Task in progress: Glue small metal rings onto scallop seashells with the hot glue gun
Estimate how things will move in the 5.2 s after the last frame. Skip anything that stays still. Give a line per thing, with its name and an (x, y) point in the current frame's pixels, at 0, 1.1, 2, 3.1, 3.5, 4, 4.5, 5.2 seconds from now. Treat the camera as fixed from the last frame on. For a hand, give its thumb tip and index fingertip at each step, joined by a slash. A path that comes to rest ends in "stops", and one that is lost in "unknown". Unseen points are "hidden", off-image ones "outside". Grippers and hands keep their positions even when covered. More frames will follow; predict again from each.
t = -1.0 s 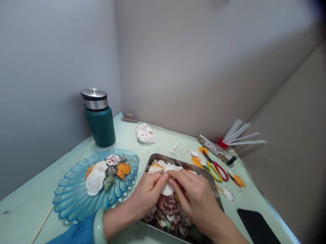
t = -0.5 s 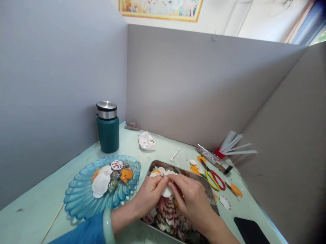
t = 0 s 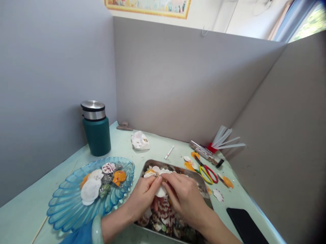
right hand: (165, 183)/(160, 182) (165, 182)/(160, 180) (167, 179)/(161, 176) (167, 179)/(160, 174) (166, 180)/(161, 178) (165, 180)/(161, 178) (166, 179)/(160, 178) (167, 177)/(161, 174)

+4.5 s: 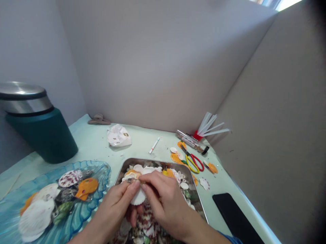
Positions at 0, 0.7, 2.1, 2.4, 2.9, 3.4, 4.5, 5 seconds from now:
white scallop shell with metal clip: (138, 194) (139, 193) (141, 192) (138, 190) (137, 189) (143, 193) (147, 210) (146, 212)
clear plastic jar with black lid: (193, 142) (193, 142) (193, 142) (193, 142) (193, 142) (193, 142) (211, 135) (224, 149)
left hand: (142, 182)/(141, 209) (142, 183)/(144, 205) (142, 184)/(144, 210) (144, 187)/(145, 212) (140, 189)/(146, 201) (145, 187)/(143, 214) (147, 203)/(138, 230) (148, 204)/(136, 232)
right hand: (145, 187)/(137, 186) (147, 184)/(139, 180) (147, 180)/(140, 181) (147, 183)/(140, 186) (147, 185)/(139, 189) (146, 181)/(142, 184) (224, 128)/(224, 124) unknown

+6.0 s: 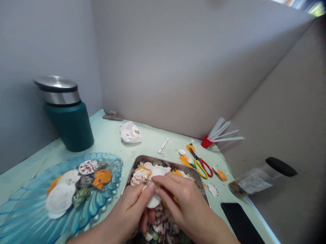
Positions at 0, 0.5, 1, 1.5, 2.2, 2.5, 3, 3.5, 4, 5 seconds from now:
white scallop shell with metal clip: (153, 197) (152, 198) (151, 193) (152, 198) (157, 191) (157, 188) (153, 188) (152, 189) (151, 191) (149, 183)
left hand: (155, 184)/(155, 215) (156, 184)/(154, 215) (158, 184)/(155, 209) (153, 180)/(154, 221) (158, 186)/(157, 214) (154, 183)/(155, 215) (154, 182)/(153, 214) (157, 186)/(155, 216) (156, 186)/(153, 216) (152, 181)/(150, 206)
right hand: (158, 190)/(150, 187) (158, 189)/(148, 187) (157, 184)/(149, 182) (156, 187)/(150, 185) (163, 179)/(155, 177) (165, 175)/(157, 174) (161, 180)/(154, 176) (160, 182)/(151, 174) (157, 182)/(149, 179) (179, 190)/(177, 193)

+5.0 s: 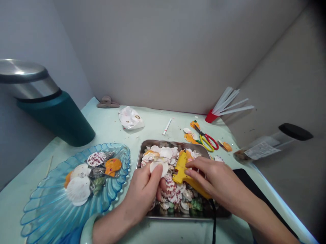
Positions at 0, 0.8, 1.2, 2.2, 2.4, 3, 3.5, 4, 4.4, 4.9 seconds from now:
yellow hot glue gun: (184, 172) (218, 154) (205, 178) (198, 184) (198, 186) (190, 191) (191, 192) stops
left hand: (162, 165)/(164, 187) (165, 165)/(167, 190) (165, 165)/(164, 190) (164, 165)/(162, 181) (163, 166)/(162, 182) (164, 163)/(162, 186) (164, 165)/(161, 187) (163, 162)/(160, 188) (162, 161)/(160, 187) (165, 165)/(163, 186)
right hand: (190, 169)/(188, 171) (223, 167)/(208, 168) (196, 194)/(190, 185) (187, 197)/(185, 191) (186, 200)/(182, 188) (186, 202)/(181, 184) (187, 202)/(180, 184) (188, 200)/(181, 185) (189, 199)/(182, 183) (187, 200)/(181, 185)

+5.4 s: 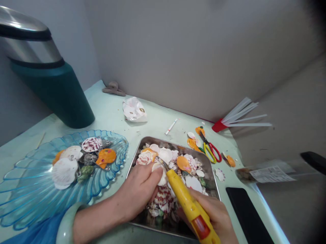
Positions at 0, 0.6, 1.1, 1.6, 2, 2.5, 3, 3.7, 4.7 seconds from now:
white scallop shell with metal clip: (160, 174) (159, 173) (159, 170) (162, 175) (163, 177) (165, 186) (166, 186) (163, 179) (166, 188)
yellow hot glue gun: (188, 203) (188, 203) (198, 188) (185, 201) (191, 202) stops
left hand: (163, 166)/(156, 196) (163, 166)/(156, 190) (162, 165)/(154, 196) (166, 170)/(156, 202) (167, 172)/(156, 203) (167, 178)/(157, 205) (165, 181)/(154, 207) (165, 172)/(157, 204) (169, 181)/(162, 211)
right hand: (182, 212)/(177, 193) (181, 212)/(178, 194) (202, 204)/(194, 184) (195, 197)/(190, 177) (177, 176)/(176, 176) (178, 181)/(182, 194) (180, 184)/(187, 200) (174, 180)/(178, 174) (178, 182)/(172, 179)

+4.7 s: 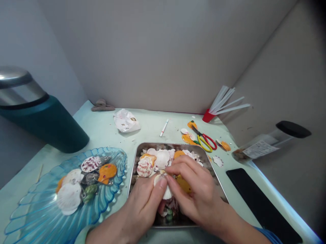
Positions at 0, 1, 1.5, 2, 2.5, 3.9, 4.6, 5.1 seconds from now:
white scallop shell with metal clip: (164, 186) (161, 175) (160, 174) (159, 178) (158, 180) (161, 179) (159, 174) (159, 176)
left hand: (166, 179)/(165, 207) (162, 178)/(166, 181) (153, 169)/(170, 175) (153, 175)/(169, 175) (154, 170)/(172, 182) (158, 178)/(172, 173) (163, 172)/(169, 177) (164, 172)/(168, 188)
right hand: (173, 177)/(167, 176) (174, 175)/(172, 178) (171, 179)/(167, 173) (172, 182)/(166, 185) (170, 184)/(164, 187) (172, 180)/(162, 177) (173, 171)/(169, 176) (172, 169)/(170, 177)

